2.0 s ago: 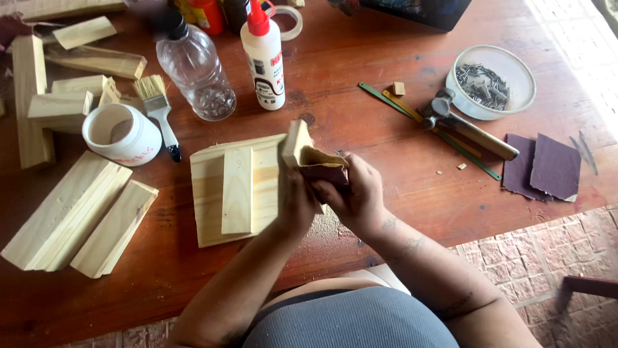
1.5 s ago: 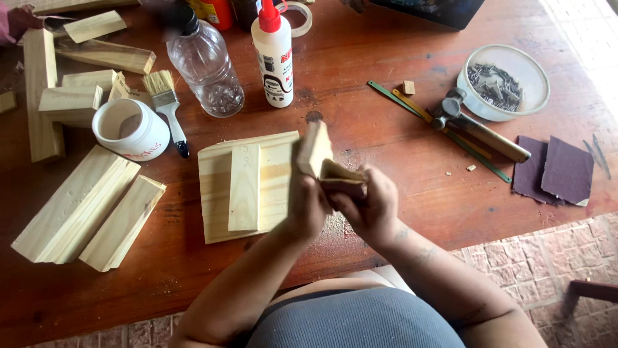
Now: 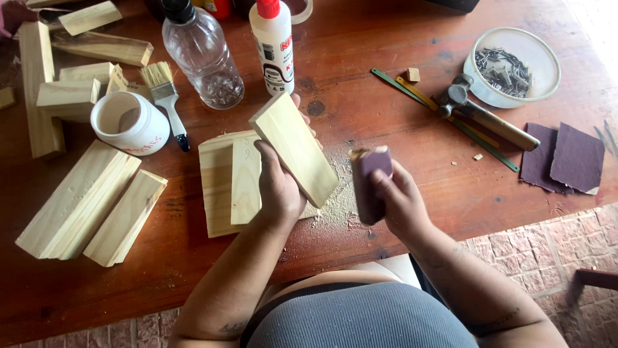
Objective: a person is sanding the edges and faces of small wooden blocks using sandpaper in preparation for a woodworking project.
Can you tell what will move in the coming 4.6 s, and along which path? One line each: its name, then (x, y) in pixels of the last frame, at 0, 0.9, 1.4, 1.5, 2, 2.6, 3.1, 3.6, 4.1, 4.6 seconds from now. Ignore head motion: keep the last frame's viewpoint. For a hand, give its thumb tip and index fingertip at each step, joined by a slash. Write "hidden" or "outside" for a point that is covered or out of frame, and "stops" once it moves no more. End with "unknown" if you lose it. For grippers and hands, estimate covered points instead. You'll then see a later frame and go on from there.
small pale wooden block: (295, 150) (319, 171) (320, 169) (329, 177) (323, 164) (339, 191) (331, 192) (336, 206) (338, 205) (336, 200)
purple sandpaper wrapped around a block: (371, 184) (389, 168) (342, 213) (343, 205) (335, 185) (353, 167) (384, 143) (313, 180) (334, 179) (331, 170)
left hand: (255, 142)/(293, 100) (290, 153)/(319, 131) (291, 154)/(331, 134) (306, 159)/(343, 147) (297, 144)/(331, 141) (308, 150)/(345, 137) (309, 161)/(337, 138) (320, 169)/(351, 169) stops
right hand: (377, 170)/(373, 173) (396, 153)/(378, 169) (347, 217)/(354, 214) (342, 213)/(354, 205) (340, 190)/(353, 185) (358, 180)/(366, 163) (390, 152)/(405, 138) (326, 198)/(335, 175) (344, 194)/(353, 173) (337, 178)/(352, 166)

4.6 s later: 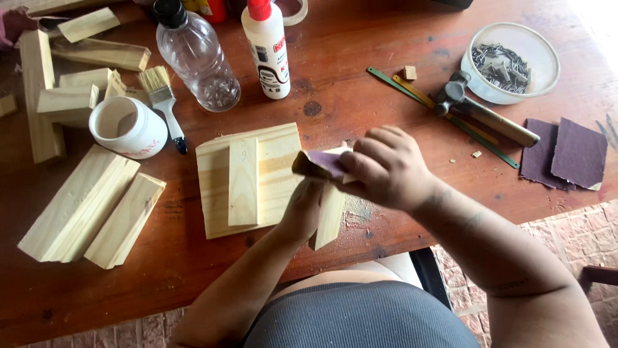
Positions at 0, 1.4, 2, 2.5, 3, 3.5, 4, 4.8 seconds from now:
small pale wooden block: (331, 197) (332, 199) (331, 197) (314, 169) (292, 144) (300, 143) (281, 142) (323, 167)
purple sandpaper wrapped around a block: (323, 166) (325, 173) (327, 152) (343, 180) (362, 169) (339, 184) (326, 178) (350, 131)
left hand: (317, 167)/(346, 167) (309, 160)/(343, 157) (310, 168)/(341, 164) (302, 187)/(313, 140) (282, 161)/(281, 100) (283, 153)/(294, 108) (261, 140)/(276, 120) (319, 157)/(315, 149)
right hand: (328, 175)/(344, 162) (332, 180)/(345, 168) (337, 151)/(352, 146) (339, 189)/(350, 179) (363, 177)/(372, 167) (335, 198)/(353, 177) (325, 189)/(347, 177) (332, 138)/(359, 119)

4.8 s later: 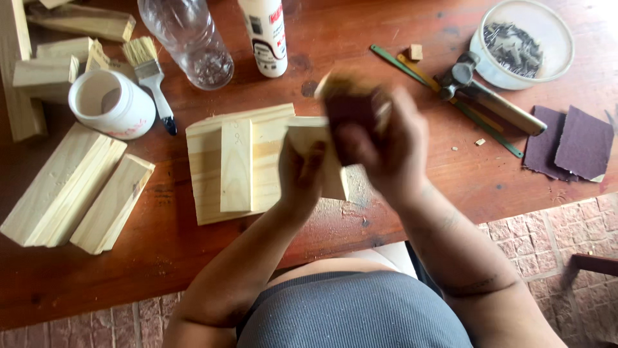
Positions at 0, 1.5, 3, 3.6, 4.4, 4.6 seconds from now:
small pale wooden block: (321, 153) (328, 151) (264, 124) (260, 127) (313, 156) (267, 140)
purple sandpaper wrapped around a block: (351, 116) (382, 154) (348, 167) (364, 177) (366, 133) (337, 183)
left hand: (316, 142)/(312, 133) (339, 160)/(324, 146) (243, 105)/(249, 91) (242, 113)/(243, 103) (319, 159)/(308, 151) (253, 137)/(252, 109)
right hand: (332, 123)/(361, 103) (369, 163)/(390, 138) (343, 181)/(358, 173) (360, 187)/(379, 174) (348, 153)/(372, 130) (331, 195)/(353, 183)

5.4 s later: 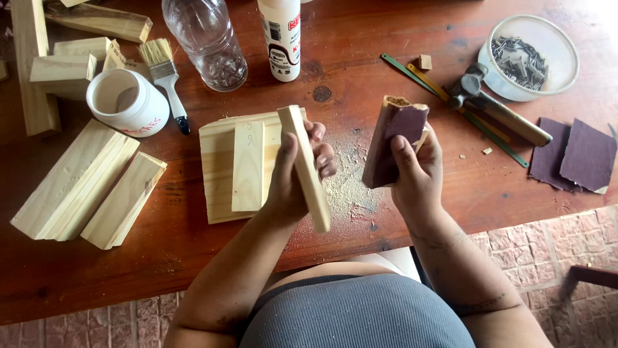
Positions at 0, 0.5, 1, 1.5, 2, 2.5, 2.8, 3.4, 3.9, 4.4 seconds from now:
small pale wooden block: (305, 167) (332, 175) (326, 195) (321, 193) (315, 191) (319, 185) (329, 183) (335, 187) (318, 172) (291, 141)
purple sandpaper wrapped around a block: (395, 141) (406, 134) (344, 172) (332, 168) (321, 177) (348, 165) (362, 166) (378, 164) (367, 159) (343, 172)
left hand: (288, 137)/(311, 127) (338, 190)/(338, 166) (344, 197)/(341, 185) (349, 188)/(358, 172) (344, 179)/(331, 177) (340, 186)/(333, 181) (332, 193)/(321, 192) (338, 197)/(328, 196) (332, 183)/(319, 177) (281, 127)/(274, 112)
right hand: (400, 135)/(402, 136) (411, 142)/(411, 125) (340, 188)/(366, 162) (332, 187)/(353, 157) (327, 197)/(338, 162) (350, 185)/(361, 148) (361, 178)/(378, 156) (378, 179)/(393, 154) (364, 169)/(389, 148) (344, 157)/(338, 161)

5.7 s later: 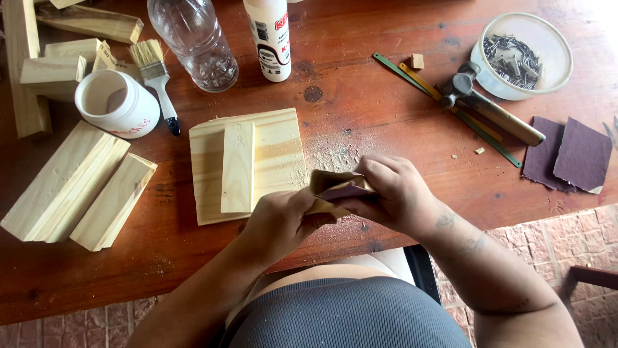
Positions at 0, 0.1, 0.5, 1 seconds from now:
small pale wooden block: (321, 207) (316, 198) (309, 188) hidden
purple sandpaper wrapped around a block: (342, 187) (353, 184) (326, 163) (325, 175)
left hand: (337, 215)/(327, 206) (322, 207)/(311, 201) (323, 189)/(305, 185) (330, 188)/(313, 184)
right hand: (340, 200)/(360, 182) (351, 196)/(374, 181) (322, 183)/(342, 155) (321, 193)/(339, 161)

